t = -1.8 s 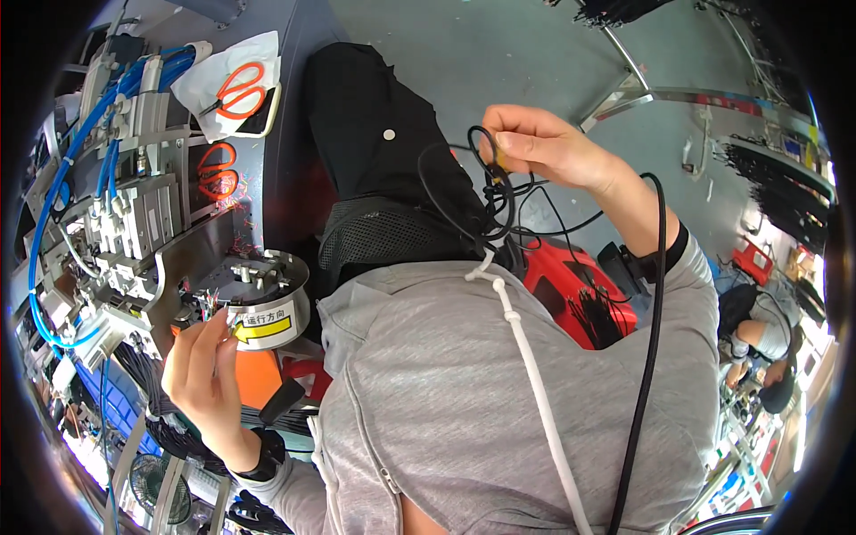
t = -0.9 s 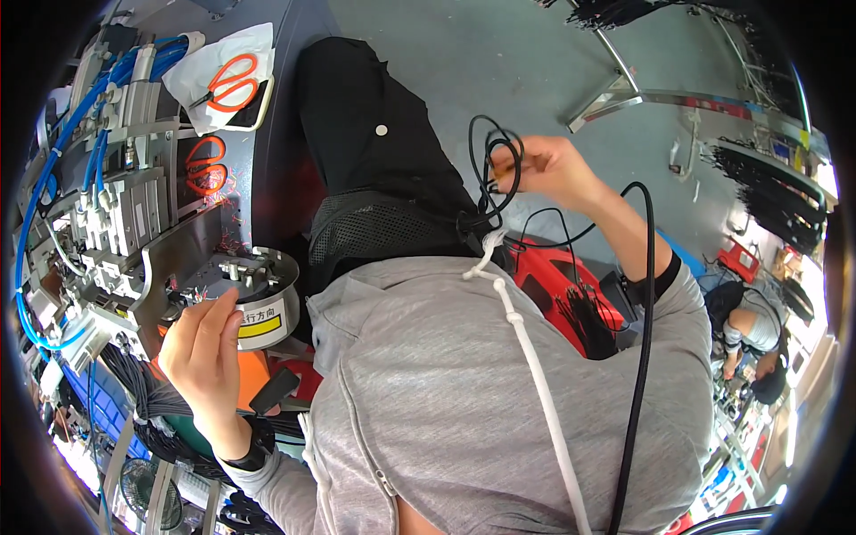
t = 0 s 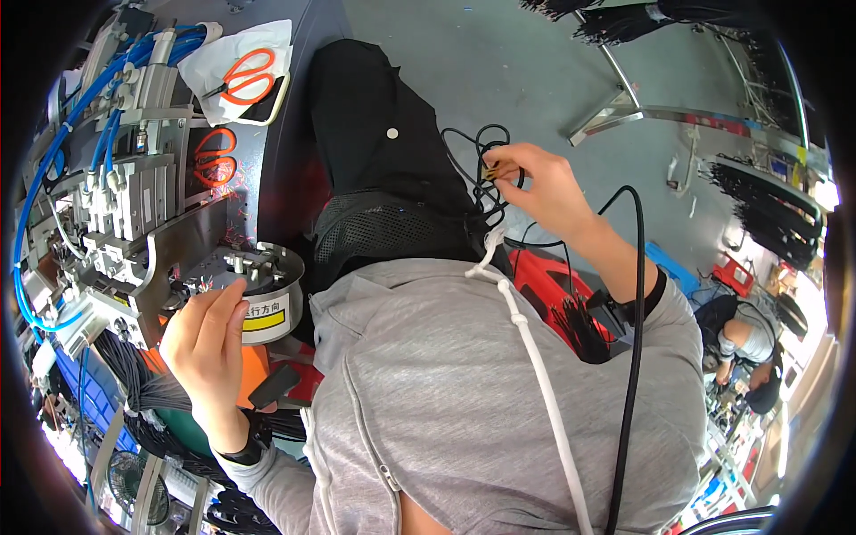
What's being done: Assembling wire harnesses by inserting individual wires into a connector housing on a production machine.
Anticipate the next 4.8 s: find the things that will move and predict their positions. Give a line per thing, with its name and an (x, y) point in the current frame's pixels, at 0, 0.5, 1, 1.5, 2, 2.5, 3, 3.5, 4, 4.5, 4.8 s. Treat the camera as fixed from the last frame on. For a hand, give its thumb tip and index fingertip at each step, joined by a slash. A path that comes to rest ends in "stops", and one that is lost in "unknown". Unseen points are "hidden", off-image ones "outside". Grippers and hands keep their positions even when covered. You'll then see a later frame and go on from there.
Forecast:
thin black looped cord: (490, 181) (502, 180) (512, 175) (508, 182) (497, 158) (489, 169) (481, 181) (473, 192) (461, 186) (462, 188) (472, 186)
yellow rubber band: (490, 173) (506, 135) (511, 113) (516, 121) (505, 95) hidden hidden hidden (375, 207) (367, 200) hidden
left hand: (241, 305)/(234, 287) (233, 309)/(226, 291) (232, 310)/(223, 293) (236, 312)/(228, 295) (234, 320)/(226, 294) (350, 290)/(326, 245) (387, 262)/(372, 245) (358, 234)/(354, 235) (357, 221)/(360, 215) (371, 222)/(352, 167) (376, 222)/(356, 169)
right hand: (499, 184)/(493, 170) (510, 129)/(511, 122) (515, 102)/(512, 101) (524, 96)/(521, 99) (516, 20)/(512, 32) (330, 301)/(320, 295) (350, 286)/(340, 281) (413, 220)/(400, 206) (400, 209)/(397, 209) (377, 206)/(380, 204) (378, 210)/(380, 193)

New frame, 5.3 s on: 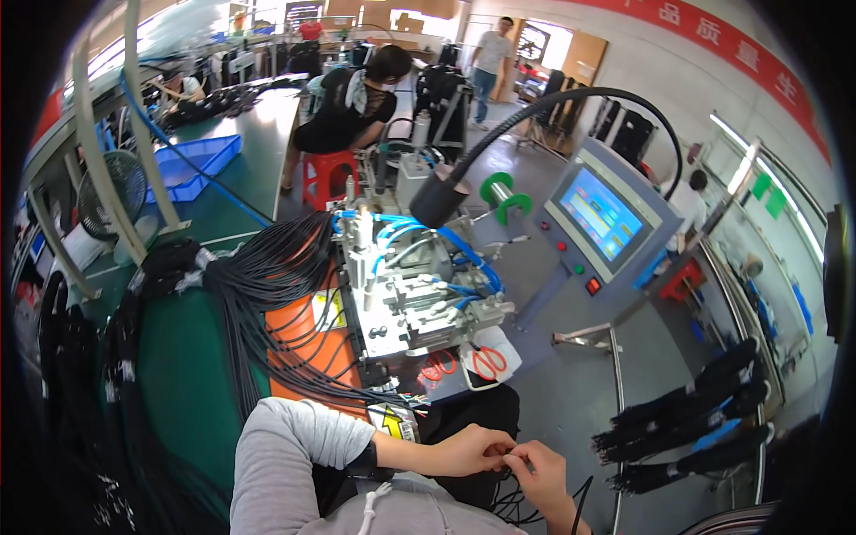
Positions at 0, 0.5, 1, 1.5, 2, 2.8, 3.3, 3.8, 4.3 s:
yellow rubber band: hidden hidden (513, 456) (518, 447) (516, 424) hidden hidden hidden hidden
bunch of black cables with colored wire ends: (334, 392) (334, 392) (334, 392) (334, 392) (334, 392) (334, 392) (334, 392) (313, 383) (299, 364)
left hand: (506, 463)/(515, 450) (509, 465)/(514, 456) (507, 460)/(509, 456) (514, 452)/(515, 450) (496, 424)/(495, 425) (304, 343)/(312, 340) (290, 381)/(301, 359) (308, 354)/(321, 325) (369, 406)/(376, 373)
right hand: (509, 455)/(515, 454) (510, 453)/(516, 454) (520, 442)/(521, 445) (525, 433)/(526, 436) (557, 416)/(549, 423) (492, 350)/(492, 353) (422, 384)/(417, 372) (350, 414)/(348, 398) (355, 411)/(353, 395)

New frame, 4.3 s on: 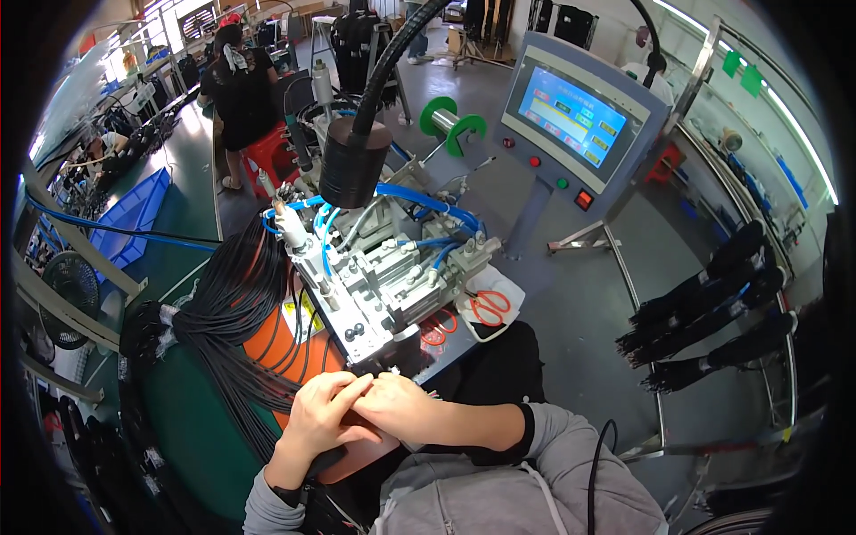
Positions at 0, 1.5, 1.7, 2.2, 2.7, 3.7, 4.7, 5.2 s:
bunch of black cables with colored wire ends: (288, 396) (388, 423) (388, 423) (396, 422) (411, 419) (400, 415) (394, 421) (401, 418)
left hand: (373, 414)/(365, 380) (388, 401)/(379, 385) (386, 397)/(377, 387) (384, 405)/(384, 390) (389, 400)/(396, 378) (376, 402)/(378, 382) (385, 392)/(380, 380) (383, 399)/(385, 381)
right hand: (365, 416)/(356, 402) (395, 394)/(397, 380) (393, 387)/(395, 374) (411, 390)/(415, 380) (410, 366)/(414, 366) (405, 362)/(408, 361) (393, 384)/(398, 370) (407, 380)/(415, 376)

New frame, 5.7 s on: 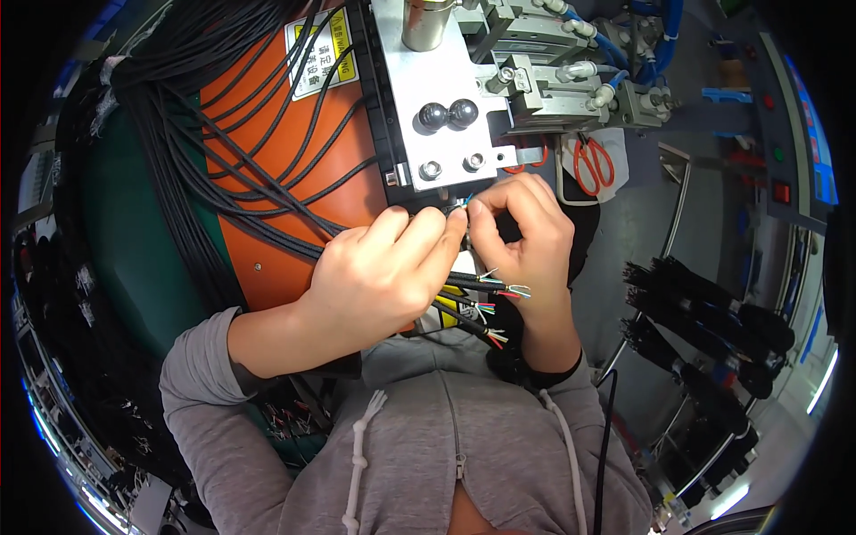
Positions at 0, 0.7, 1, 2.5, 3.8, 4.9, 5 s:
bunch of black cables with colored wire ends: (448, 294) (444, 268) (460, 274) (428, 274) (449, 293) (438, 283) (456, 295)
left hand: (419, 246)/(455, 217) (419, 239)/(440, 209) (422, 247)/(436, 219) (418, 242)/(422, 228) (423, 249)/(443, 214) (429, 255)/(459, 216) (444, 258)/(478, 219)
right hand: (478, 207)/(485, 207) (470, 194)/(477, 193) (476, 202)/(485, 200) (451, 219)/(473, 224) (476, 206)/(483, 209) (481, 266)/(487, 256) (483, 267)/(495, 248)

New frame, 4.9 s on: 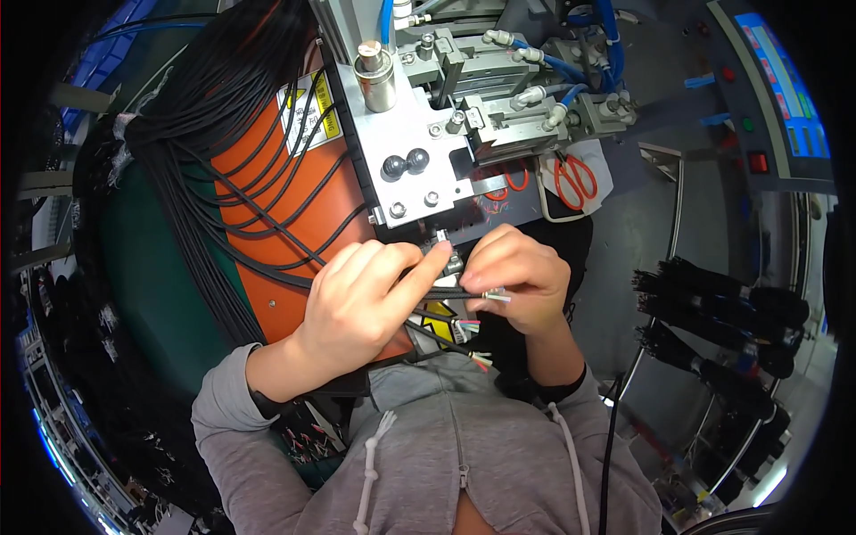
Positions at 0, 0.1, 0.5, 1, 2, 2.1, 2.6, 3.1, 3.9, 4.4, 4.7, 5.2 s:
bunch of black cables with colored wire ends: (428, 316) (442, 324) (404, 349) (426, 331) (446, 326) (444, 325) (436, 307) (430, 326) (416, 344) (412, 344) (418, 344) (434, 337)
left hand: (420, 291)/(440, 255) (429, 293)/(449, 258) (416, 305)/(419, 290) (426, 281)/(422, 267) (412, 285)/(433, 251) (410, 279)/(442, 251) (410, 274)/(423, 246) (426, 290)/(437, 254) (438, 301)/(425, 278) (436, 296)/(426, 280) (421, 294)/(421, 275) (415, 296)/(443, 263)
right hand: (465, 297)/(468, 288) (467, 297)/(475, 280) (435, 285)/(443, 270) (449, 257)/(469, 262) (462, 245)/(466, 242) (461, 240)/(467, 242) (452, 237)/(460, 237) (466, 310)/(474, 290) (444, 288)/(461, 261) (442, 299)/(449, 276) (451, 269)/(466, 264) (468, 251)/(475, 249)

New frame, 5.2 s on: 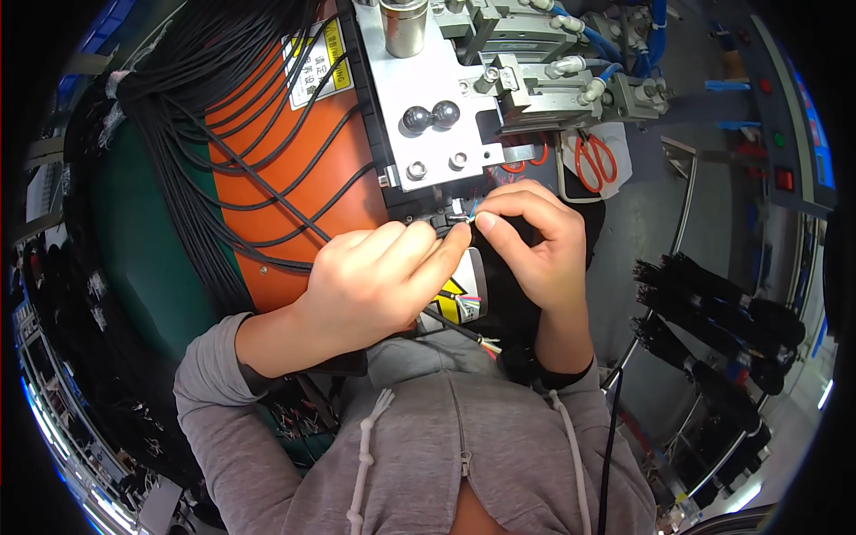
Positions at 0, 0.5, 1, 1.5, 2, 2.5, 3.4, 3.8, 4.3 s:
bunch of black cables with colored wire ends: (439, 308) (446, 292) (452, 292) (464, 262) (462, 273) (417, 302) (449, 317) (456, 295) (456, 265)
left hand: (420, 262)/(454, 227) (421, 247)/(438, 213) (413, 251)/(423, 225) (443, 255)/(460, 223) (441, 267)/(450, 240) (434, 254)/(431, 235) (424, 259)/(454, 230) (419, 242)/(447, 214) (423, 234)/(437, 208)
right hand: (481, 217)/(490, 215) (472, 204)/(481, 207) (476, 206)/(483, 205) (487, 240)/(506, 230) (470, 238)/(491, 222) (453, 230)/(476, 219) (479, 225)/(486, 224) (473, 211)/(479, 211) (466, 202)/(471, 206)

